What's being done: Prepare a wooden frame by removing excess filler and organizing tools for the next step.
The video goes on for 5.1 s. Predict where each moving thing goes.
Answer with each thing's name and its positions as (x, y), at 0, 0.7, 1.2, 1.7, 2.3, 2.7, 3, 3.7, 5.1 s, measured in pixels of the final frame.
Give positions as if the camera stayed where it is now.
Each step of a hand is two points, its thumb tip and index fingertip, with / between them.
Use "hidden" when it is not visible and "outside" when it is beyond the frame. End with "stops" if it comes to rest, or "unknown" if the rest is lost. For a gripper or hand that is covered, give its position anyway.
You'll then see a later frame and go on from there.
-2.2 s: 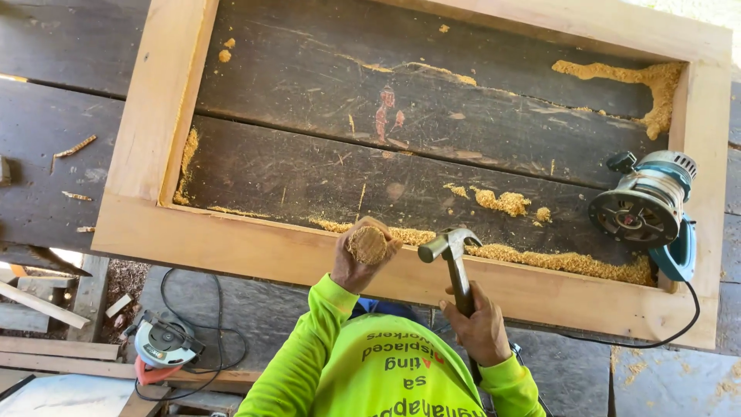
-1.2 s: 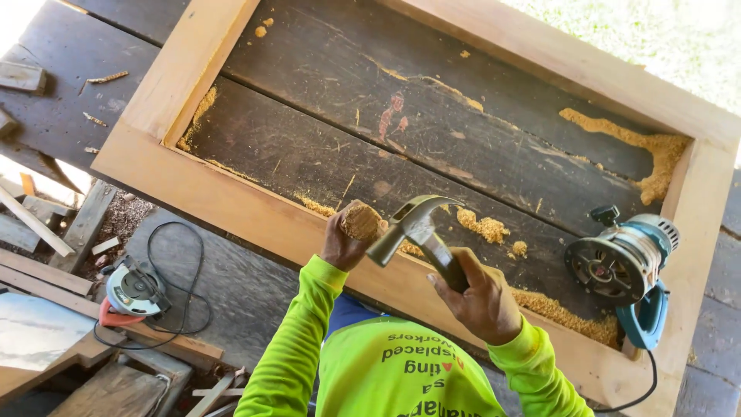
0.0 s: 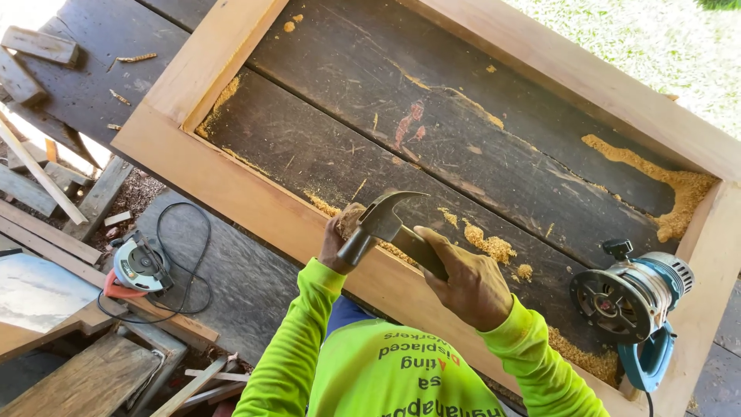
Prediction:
claw hammer: (399, 235) (400, 235) (400, 235) (416, 252) (394, 244) (402, 240) (407, 242) (401, 245) (403, 250)
wooden-handled chisel: (352, 221) (354, 226) (355, 227) (364, 237) hidden hidden hidden hidden hidden
left hand: (379, 241)/(374, 221) (384, 243)/(375, 219) (386, 246)/(377, 217) (390, 245)/(382, 239) (387, 239)/(384, 224) (393, 246)/(391, 218) (399, 253)/(395, 228) (397, 254)/(393, 228) (404, 254)/(402, 237)
right hand: (426, 274)/(423, 228) (425, 272)/(425, 226) (426, 274)/(424, 227) (435, 287)/(439, 233) (423, 279)/(419, 234) (432, 281)/(426, 231) (437, 284)/(431, 232) (430, 282)/(428, 238) (439, 289)/(429, 241)

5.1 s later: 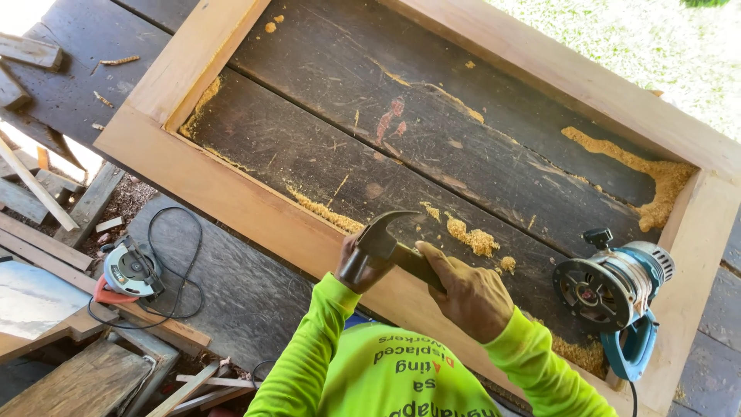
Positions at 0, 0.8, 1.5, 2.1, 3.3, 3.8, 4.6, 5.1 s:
claw hammer: (396, 251) (400, 250) (433, 271) (411, 250) (413, 265) (410, 253) (472, 299) (425, 264)
left hand: (398, 256)/(395, 239) (398, 258)/(396, 236) (402, 254)/(394, 245) (405, 257)/(404, 233) (392, 256)/(393, 242) (404, 264)/(400, 231) (412, 261)/(404, 251) (412, 271)/(410, 238)
right hand: (433, 289)/(422, 242) (433, 289)/(424, 239) (453, 288)/(452, 250) (441, 288)/(437, 239) (440, 295)/(437, 248) (437, 289)/(434, 243) (471, 307)/(490, 268) (448, 300)/(449, 252)

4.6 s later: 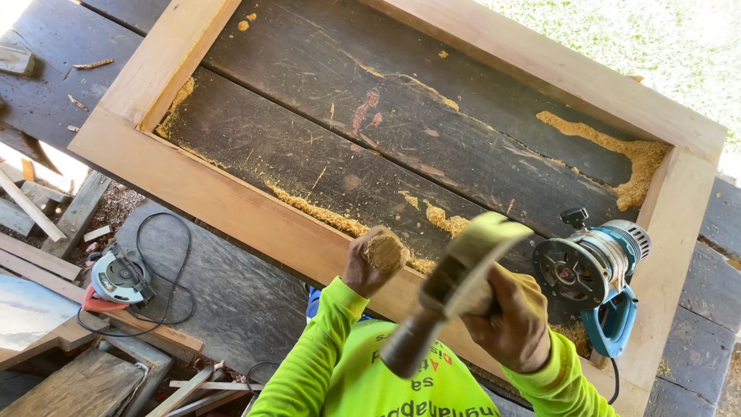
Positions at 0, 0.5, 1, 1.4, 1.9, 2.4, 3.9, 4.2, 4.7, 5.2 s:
claw hammer: (463, 287) (417, 254) (418, 254) (425, 261) (406, 268) (423, 261) (471, 345) (451, 398) (399, 396) outside
wooden-handled chisel: (383, 251) hidden hidden hidden hidden hidden (392, 281) (400, 289) (403, 268) (414, 240)
left hand: (407, 253)/(398, 244) (406, 263)/(403, 230) (412, 265)/(411, 236) (418, 267)/(413, 236) (414, 267)/(408, 237) (413, 269)/(409, 243) (419, 287)/(414, 277) (424, 309)/(428, 294) (422, 296)/(428, 286) (426, 274)/(429, 268)
right hand: (463, 295)/(478, 255) (442, 290)/(440, 241) (445, 292)/(445, 244) (450, 303)/(453, 247) (443, 304)/(430, 250) (451, 301)/(448, 248) (468, 377)/(483, 370) outside outside outside

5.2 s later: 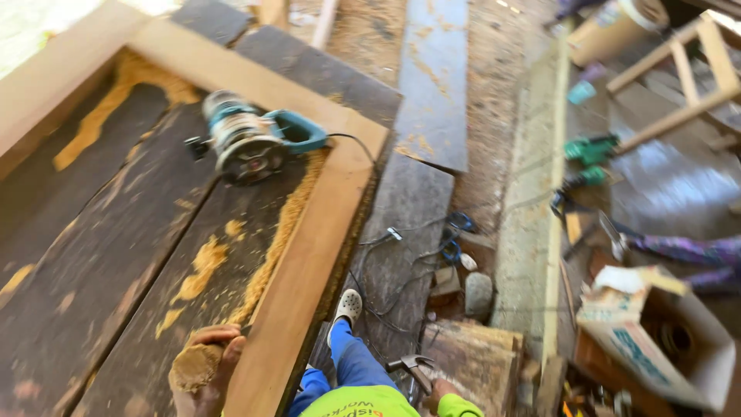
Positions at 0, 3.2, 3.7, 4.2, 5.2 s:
claw hammer: (417, 372) (433, 361) (450, 338) (447, 311) (310, 266)
wooden-handled chisel: (195, 367) hidden hidden (272, 290) (164, 368)
right hand: (423, 404)/(428, 394) (416, 391)/(428, 386) (432, 363)/(442, 364) (435, 337)/(443, 338) (307, 288)/(325, 261)

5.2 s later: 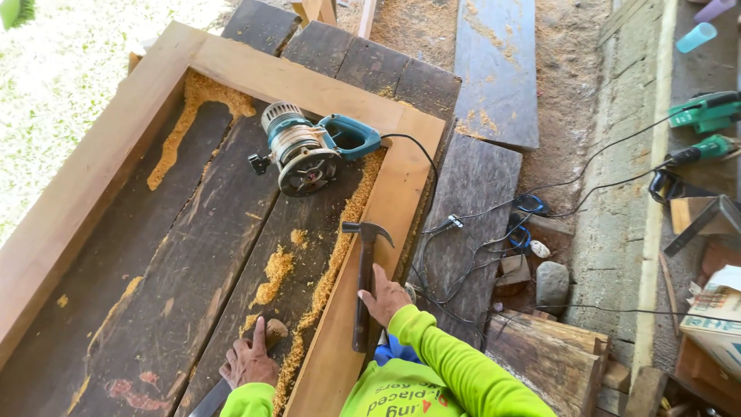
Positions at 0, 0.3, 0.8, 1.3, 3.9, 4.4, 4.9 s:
claw hammer: (365, 272) (361, 244) stops
wooden-handled chisel: (241, 368) (256, 333) (233, 325) stops
small flat gray-brown scraper piece: hidden hidden hidden hidden (652, 362) outside hidden
left hand: (261, 361)/(259, 319) (266, 357)/(250, 316) (331, 309)/(333, 281) (381, 310)/(393, 293) unknown
right hand: (363, 293)/(379, 264) (406, 312)/(410, 301) (502, 381)/(503, 381) (499, 383)/(498, 383) (665, 369)/(663, 365) outside (659, 381)/(662, 383)

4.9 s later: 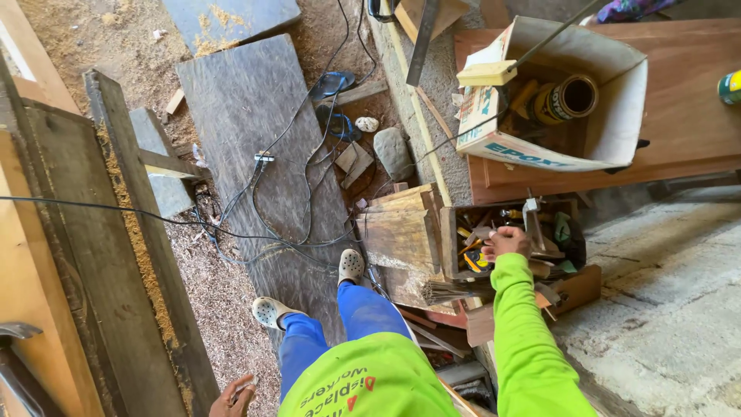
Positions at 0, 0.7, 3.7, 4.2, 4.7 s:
green and yellow can: (731, 87) (731, 87) hidden hidden (305, 169)
left hand: (252, 381)/(254, 373) (262, 393)/(260, 382) (281, 404)/(285, 398) (287, 387)/(289, 385) outside/(154, 395)
right hand: (492, 231)/(498, 229) (458, 252)/(460, 251) unknown

